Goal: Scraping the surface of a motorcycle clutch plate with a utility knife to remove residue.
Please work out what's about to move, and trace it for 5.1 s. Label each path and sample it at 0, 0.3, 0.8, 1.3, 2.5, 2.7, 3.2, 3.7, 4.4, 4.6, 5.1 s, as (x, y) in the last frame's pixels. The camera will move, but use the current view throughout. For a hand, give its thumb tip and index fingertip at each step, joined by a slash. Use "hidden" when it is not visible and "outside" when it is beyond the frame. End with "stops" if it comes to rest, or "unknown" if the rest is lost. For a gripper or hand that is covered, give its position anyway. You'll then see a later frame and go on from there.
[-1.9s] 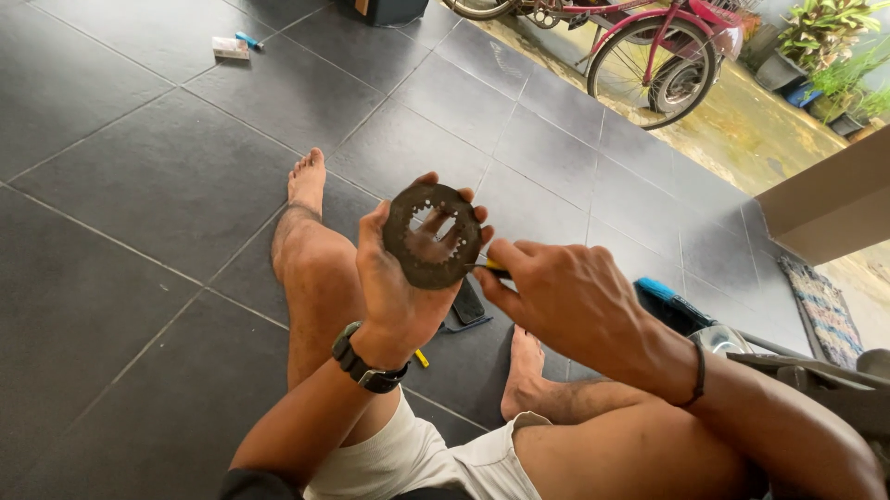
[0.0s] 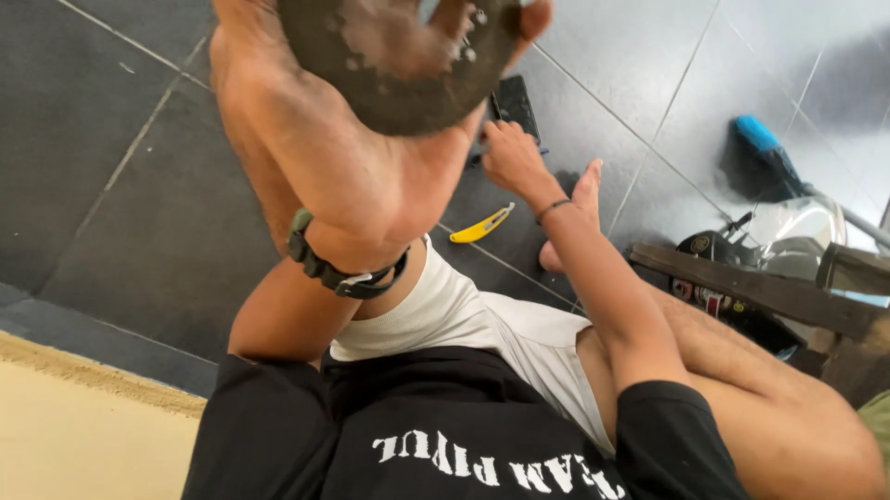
dark metal clutch plate: hidden outside (501, 24) (597, 60) (589, 82) (591, 91) (591, 80) (600, 89) (633, 128) (646, 168) (643, 161)
dark blue toothbrush: (508, 156) (517, 164) (717, 21) (768, 111) (803, 134) (858, 118) outside (873, 98) (829, 102) outside (873, 80)
right hand: (491, 151)/(482, 145) (506, 171)/(510, 169) (649, 35)/(674, 33) (619, 157)/(703, 152) (627, 144)/(706, 147) (637, 144)/(740, 137) (642, 139)/(752, 128) (634, 155)/(740, 142) (606, 164)/(702, 156) (634, 147)/(761, 156) (634, 146)/(754, 123)

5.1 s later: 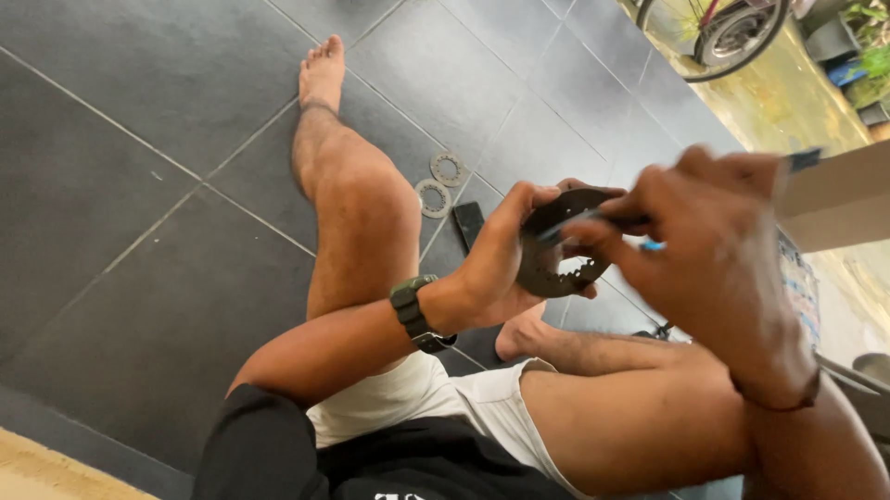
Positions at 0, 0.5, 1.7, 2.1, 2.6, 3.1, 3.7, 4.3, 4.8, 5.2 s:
dark metal clutch plate: (570, 243) (572, 260) (568, 254) (565, 251) (572, 231) (565, 214) (570, 222) (573, 227) (577, 226) (579, 235)
dark blue toothbrush: (674, 199) (672, 226) (699, 203) (681, 219) (730, 237) (711, 231) (739, 218) (710, 225) (737, 206) (700, 211)
left hand: (560, 196)/(593, 213) (573, 217)/(603, 232) (568, 209)/(598, 230) (564, 205)/(621, 219) (560, 177)/(621, 193) (550, 168)/(609, 170) (551, 172)/(608, 172) (546, 178)/(607, 175) (554, 178)/(614, 177) (555, 183)/(618, 187)
right hand: (564, 235)/(628, 223) (564, 264)/(623, 254) (540, 264)/(626, 260) (566, 253)/(635, 261) (596, 261)/(673, 267) (575, 252)/(645, 258) (612, 229)/(679, 234) (599, 246)/(657, 245) (602, 222)/(658, 227) (586, 222)/(649, 223)

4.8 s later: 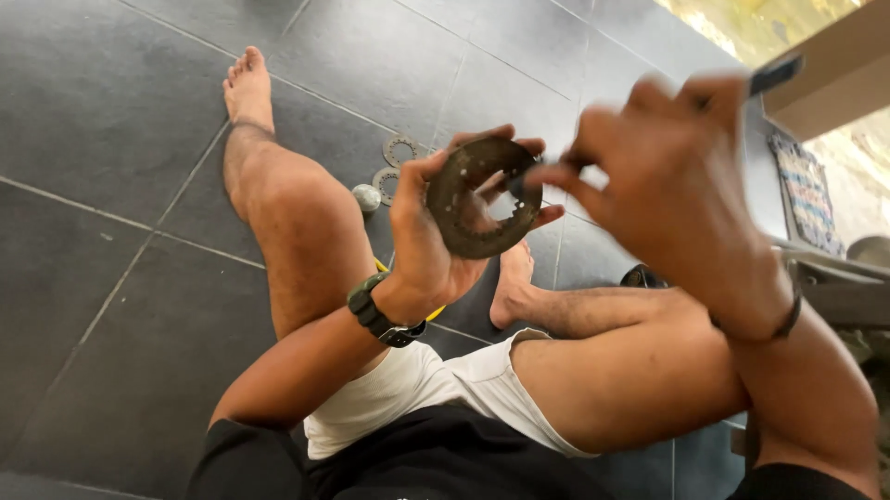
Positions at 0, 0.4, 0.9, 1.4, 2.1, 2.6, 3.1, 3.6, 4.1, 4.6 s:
dark metal clutch plate: (484, 197) (490, 206) (490, 213) (490, 221) (489, 214) (480, 211) (473, 219) (474, 210) (448, 159) (452, 83)
dark blue toothbrush: (651, 132) (610, 148) (607, 133) (619, 128) (609, 137) (593, 130) (579, 135) (549, 130) (517, 65) (509, 3)
left hand: (445, 154)/(508, 136) (449, 158)/(518, 144) (442, 162)/(507, 171) (437, 161)/(512, 176) (434, 152)/(520, 167) (427, 148)/(503, 171) (416, 150)/(491, 179) (411, 133)/(495, 164) (392, 104)/(462, 113) (431, 45)/(466, 39)
right hand: (520, 183)/(578, 174) (499, 189)/(562, 174) (479, 177)/(549, 172) (490, 180)/(544, 172) (480, 196)/(538, 185) (470, 188)/(527, 184) (463, 192)/(523, 185) (490, 164)/(537, 196) (437, 134)/(495, 116) (453, 54)/(502, 46)

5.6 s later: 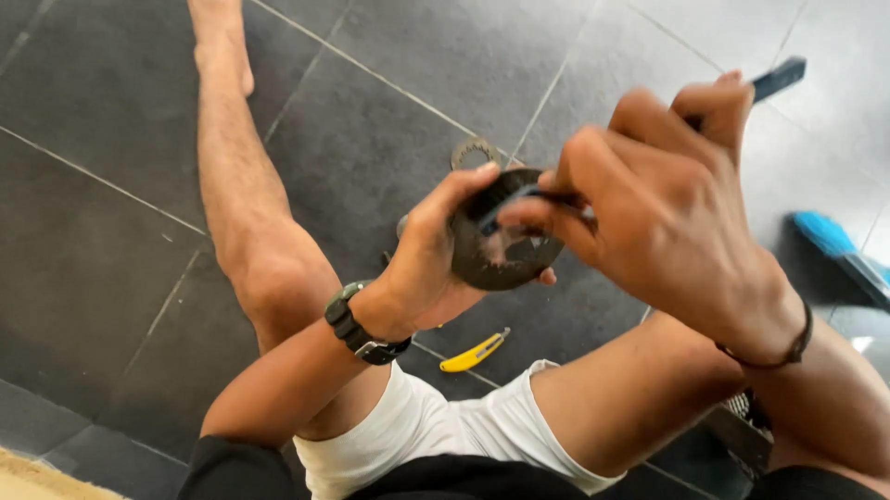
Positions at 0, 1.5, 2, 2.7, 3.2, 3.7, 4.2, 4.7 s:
dark metal clutch plate: (508, 229) (480, 167) (490, 178) (505, 199) (491, 186) (503, 184) (499, 187) (490, 199)
dark blue toothbrush: (640, 150) (540, 256) (648, 153) (573, 191) (464, 214) (520, 180) (606, 126) (609, 122)
left hand: (493, 170)/(544, 192) (423, 124)/(522, 121) (443, 134)/(510, 144) (480, 155)/(523, 170) (467, 142)/(495, 175) (480, 140)/(517, 168) (479, 142)/(512, 161) (471, 150)/(515, 157)
right hand: (507, 206)/(562, 216) (496, 230)/(517, 233) (625, 138)/(638, 173) (511, 207)/(551, 188) (647, 185)/(688, 137) (476, 219)/(535, 208) (477, 193)/(544, 177) (494, 183)/(540, 178)

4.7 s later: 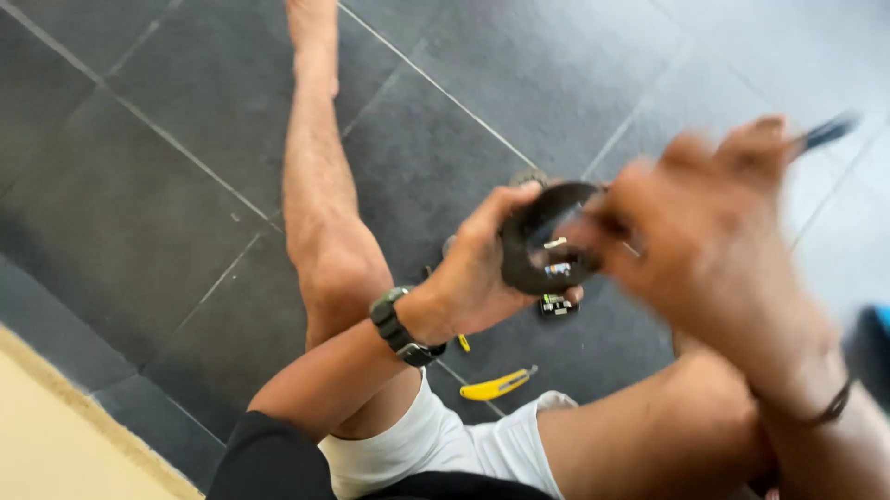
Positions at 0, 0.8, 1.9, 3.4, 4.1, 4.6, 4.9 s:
dark metal clutch plate: (552, 239) (541, 241) (562, 216) (573, 189) (559, 184) (587, 189) (603, 155)
dark blue toothbrush: (693, 183) (656, 179) (684, 149) (730, 131) (665, 148) (769, 117) (785, 103)
left hand: (542, 188)/(585, 202) (529, 187)/(572, 199) (546, 162)/(578, 175) (539, 147)/(619, 130) (530, 146)/(598, 136) (565, 133)/(613, 152) (591, 97)/(672, 93)
right hand: (558, 224)/(607, 227) (555, 219)/(594, 216) (556, 201)/(603, 202) (594, 145)/(649, 154) (557, 173)/(606, 176) (575, 165)/(651, 162) (595, 163)/(640, 164)

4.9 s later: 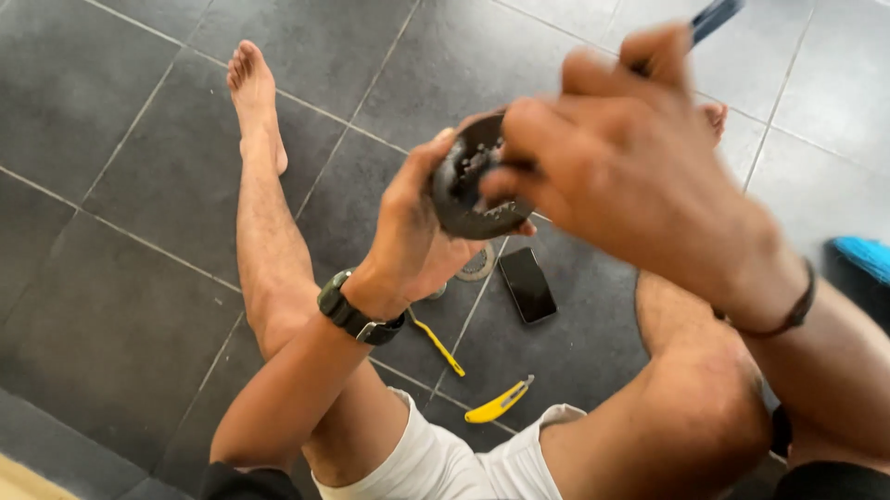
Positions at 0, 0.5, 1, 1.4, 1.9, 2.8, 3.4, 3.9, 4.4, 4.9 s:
dark metal clutch plate: (481, 176) (442, 160) (434, 173) (428, 171) (439, 182) (451, 195) (445, 184) (383, 171) (383, 180) (376, 174)
dark blue toothbrush: (605, 104) (557, 166) (530, 180) (572, 136) (575, 137) (527, 167) (546, 142) (516, 193) (433, 281) (412, 282)
left hand: (453, 135)/(521, 115) (384, 121)/(454, 94) (373, 138)/(436, 106) (369, 140)/(432, 108) (380, 162)/(449, 112) (406, 179)/(445, 153) (396, 174)/(425, 155) (354, 147)/(365, 141) (356, 153)/(353, 145) (360, 155)/(352, 157)
right hand: (482, 183)/(516, 176) (482, 213)/(532, 203) (476, 216)/(515, 201) (479, 189)/(524, 182) (486, 151)/(530, 154) (473, 167)/(499, 190) (466, 154)/(502, 155) (528, 214)/(535, 201) (477, 310)/(480, 295) (477, 421)/(477, 383)

